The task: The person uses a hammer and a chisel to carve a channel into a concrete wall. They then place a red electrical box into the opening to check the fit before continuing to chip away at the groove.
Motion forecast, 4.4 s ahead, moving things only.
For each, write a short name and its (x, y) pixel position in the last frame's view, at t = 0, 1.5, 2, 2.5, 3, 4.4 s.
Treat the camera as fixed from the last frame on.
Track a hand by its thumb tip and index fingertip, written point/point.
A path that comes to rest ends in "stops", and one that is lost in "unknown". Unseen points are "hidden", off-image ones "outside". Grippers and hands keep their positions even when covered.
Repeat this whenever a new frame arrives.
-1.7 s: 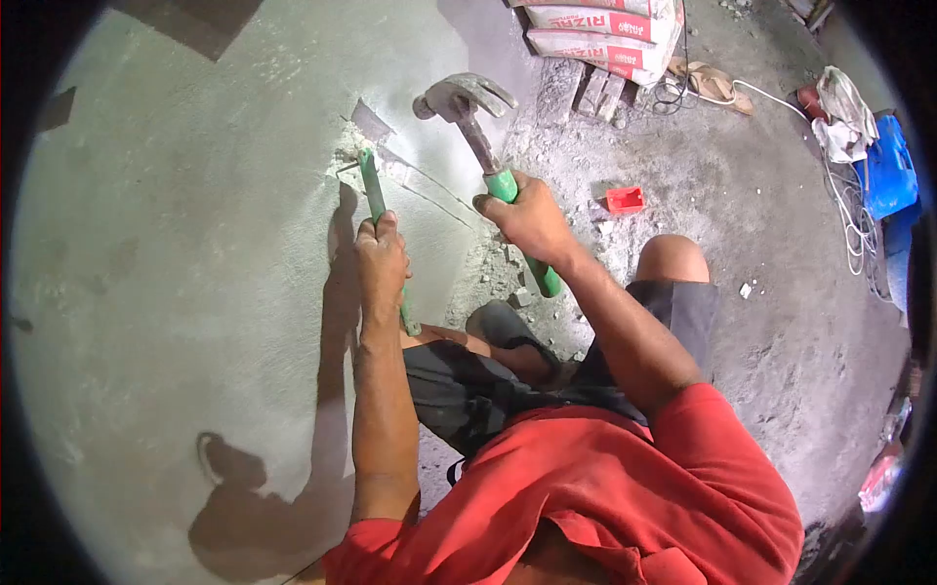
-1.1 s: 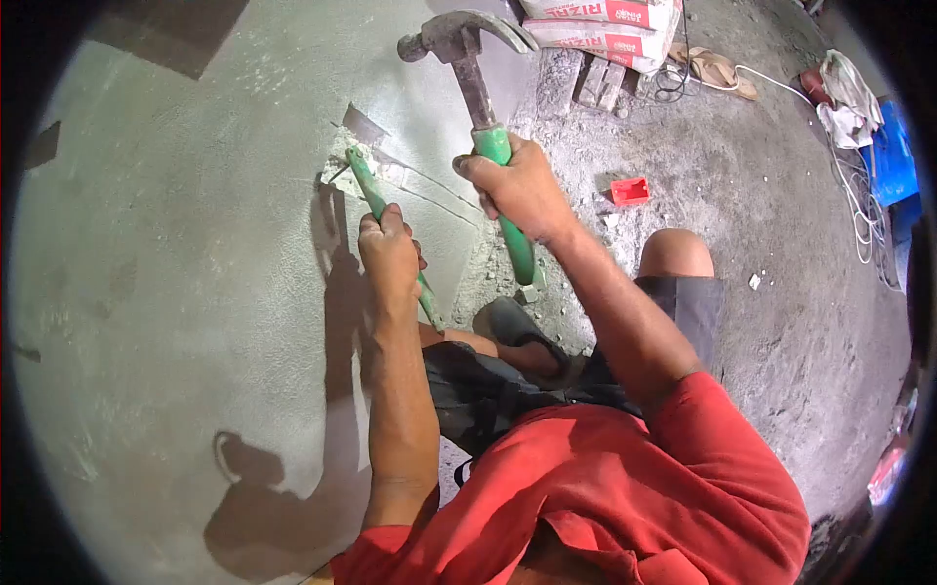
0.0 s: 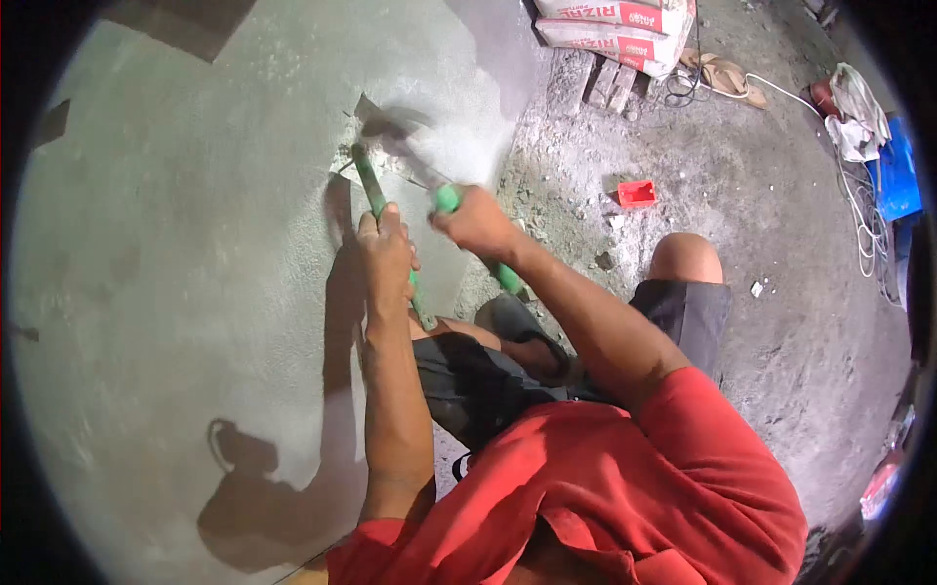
claw hammer with green grip: (445, 196) (509, 186) (487, 161) (490, 147) (493, 163) (482, 159)
green-handled chisel: (391, 235) (392, 240) (377, 245) (389, 243) (384, 240) (372, 238)
left hand: (397, 204)/(402, 220) (400, 216)/(402, 228) (380, 217)/(389, 230) (393, 219)/(405, 233) (391, 213)/(386, 226) (375, 213)/(387, 238)
right hand: (444, 183)/(452, 189) (490, 204)/(505, 200) (442, 168)/(455, 164) (461, 165)/(473, 158) (468, 178)/(484, 175) (444, 168)/(456, 164)

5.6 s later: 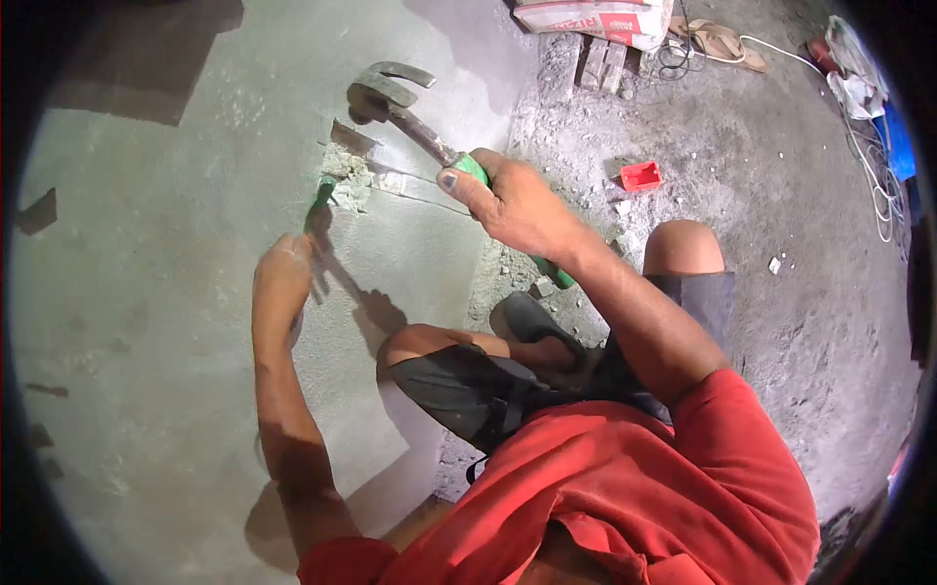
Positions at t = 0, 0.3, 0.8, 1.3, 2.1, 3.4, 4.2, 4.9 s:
claw hammer with green grip: (466, 168) (455, 157) (440, 158) (410, 151) (469, 173) (458, 177) (449, 218) (470, 185)
green-handled chisel: (306, 250) (294, 244) (294, 241) (294, 242) (304, 244) (299, 256) (325, 276) (288, 248)
left hand: (306, 230)/(309, 252) (306, 228)/(297, 236) (307, 221)/(294, 237) (306, 224)/(297, 237) (307, 234)/(308, 240) (324, 230)/(307, 235) (337, 260)/(325, 263) (298, 226)/(289, 236)
right hand: (449, 175)/(470, 182) (434, 168)/(460, 182) (414, 169)/(435, 178) (379, 169)/(412, 175) (450, 178)/(478, 186) (420, 180)/(439, 182) (428, 226)/(455, 223) (449, 188)/(474, 197)

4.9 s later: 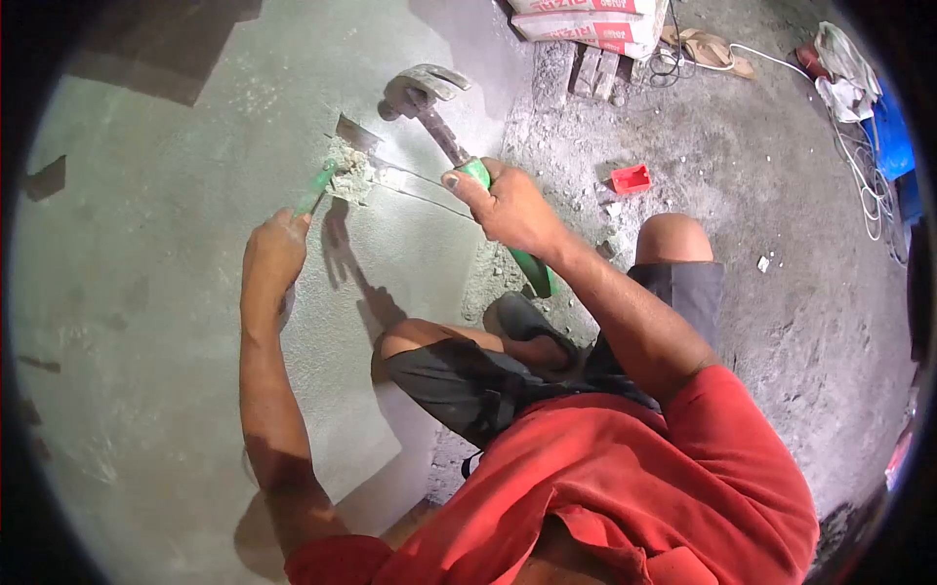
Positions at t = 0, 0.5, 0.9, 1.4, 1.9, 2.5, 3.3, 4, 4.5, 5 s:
claw hammer with green grip: (471, 173) (399, 117) (402, 169) (419, 162) (501, 147) (586, 217) (585, 241) (536, 182) (463, 190) (420, 199)
green-handled chisel: (291, 233) (297, 233) (298, 235) (306, 236) (356, 267) (384, 332) (401, 242) (381, 236) (374, 238) (371, 237)
left hand: (303, 211)/(293, 222) (306, 215)/(298, 231) (308, 225)/(297, 241) (311, 223)/(303, 239) (371, 255)/(357, 255) (395, 320)/(381, 319) (404, 225)/(398, 232) (383, 225)/(389, 235) (374, 226)/(385, 244) (373, 219)/(386, 237)
right hand: (452, 174)/(474, 186) (366, 126)/(404, 134) (383, 181)/(415, 185) (403, 167)/(430, 170) (475, 152)/(489, 166) (566, 199)/(568, 205) (571, 249)/(575, 251) (539, 188)/(536, 206) (453, 199)/(451, 204) (404, 204)/(425, 205)

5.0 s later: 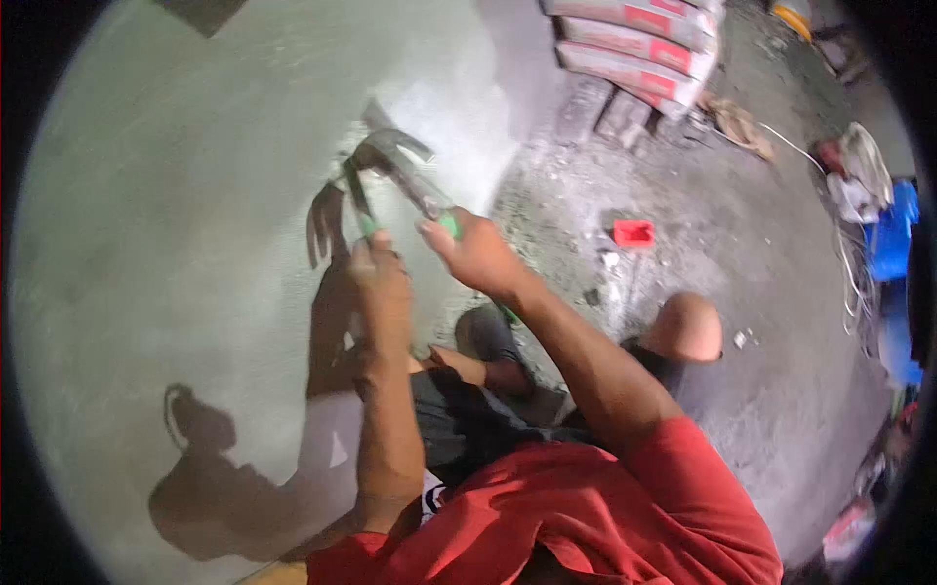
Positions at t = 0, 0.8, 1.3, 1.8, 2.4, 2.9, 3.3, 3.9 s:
claw hammer with green grip: (445, 221) (547, 286) (547, 286) (547, 286) (547, 286) (547, 286) (547, 286) (539, 298)
green-handled chisel: (375, 247) (454, 254) (436, 262) (427, 286) (443, 281) (458, 276) (455, 273) (445, 247)
red electrical box: (632, 233) (634, 230) (552, 167) (353, 153) (361, 152) (365, 147) (575, 187) (624, 215)
left hand: (383, 228)/(391, 249) (458, 241)/(463, 256) (443, 238)/(450, 253) (434, 265)/(437, 275) (452, 272)/(453, 285) (469, 262)/(467, 277) (471, 261)/(467, 277) (448, 246)/(457, 251)
right hand: (425, 222)/(443, 225) (610, 228)/(618, 227) (545, 178)/(542, 174) (358, 185)/(367, 179) (352, 194)/(358, 182) (358, 189)/(360, 178) (558, 199)/(562, 192) (528, 322)/(536, 325)

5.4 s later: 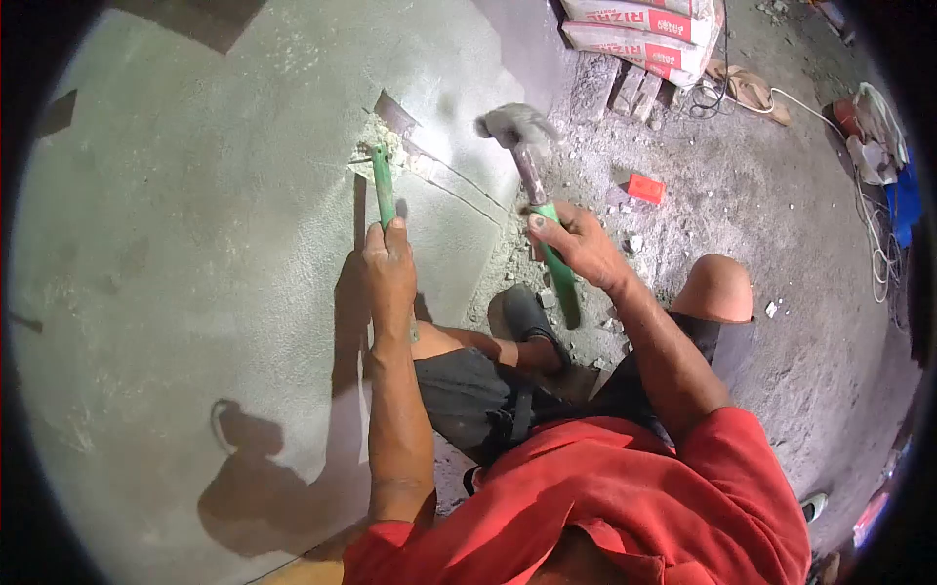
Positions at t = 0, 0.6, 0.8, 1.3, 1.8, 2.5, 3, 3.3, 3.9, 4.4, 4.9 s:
claw hammer with green grip: (543, 212) (481, 197) (459, 217) (479, 187) (549, 169) (500, 193) (474, 192) (541, 169) (555, 167) (548, 137) (560, 141)
green-handled chisel: (391, 238) (388, 234) (391, 239) (390, 235) (428, 236) (394, 233) (390, 235) (441, 260) (390, 223) (394, 224) (463, 252)
left hand: (397, 216)/(401, 236) (391, 218)/(402, 228) (392, 215)/(403, 227) (394, 212)/(405, 225) (433, 205)/(443, 219) (392, 204)/(404, 221) (387, 209)/(401, 227) (437, 255)/(431, 251) (395, 192)/(403, 212) (392, 192)/(403, 212) (456, 229)/(473, 251)
right hand: (531, 213)/(533, 223) (458, 195)/(474, 200) (448, 204)/(458, 209) (460, 190)/(481, 188) (524, 166)/(540, 176) (475, 177)/(480, 180) (445, 197)/(467, 192) (509, 166)/(532, 167) (544, 163)/(526, 175) (524, 124)/(511, 151) (530, 132)/(526, 161)

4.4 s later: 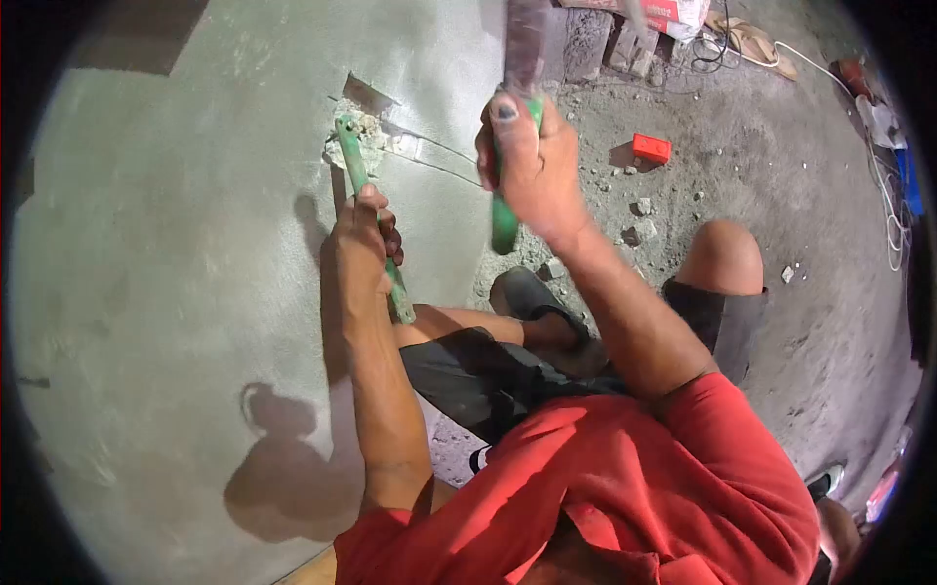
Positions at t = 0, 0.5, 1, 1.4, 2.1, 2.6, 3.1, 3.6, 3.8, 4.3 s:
claw hammer with green grip: (518, 108) (530, 110) (503, 143) (445, 155) (516, 139) (515, 148) (460, 162) (468, 139) (507, 145) (497, 140)
green-handled chisel: (373, 216) (447, 241) (365, 241) (362, 231) (425, 235) (357, 221) (359, 214) (364, 212) stops
left hand: (367, 182)/(382, 202) (437, 217)/(459, 238) (359, 212)/(377, 227) (359, 198)/(374, 216) (431, 221)/(428, 232) (365, 192)/(371, 212) (362, 183)/(373, 207) (362, 175)/(375, 198) stops
right hand: (494, 94)/(486, 125) (506, 101)/(508, 132) (475, 145)/(489, 162) (423, 168)/(447, 161) (491, 138)/(509, 146) (478, 151)/(499, 160) (438, 162)/(458, 161) (441, 140)/(454, 144) (450, 141)/(467, 144) (442, 126)/(454, 127)

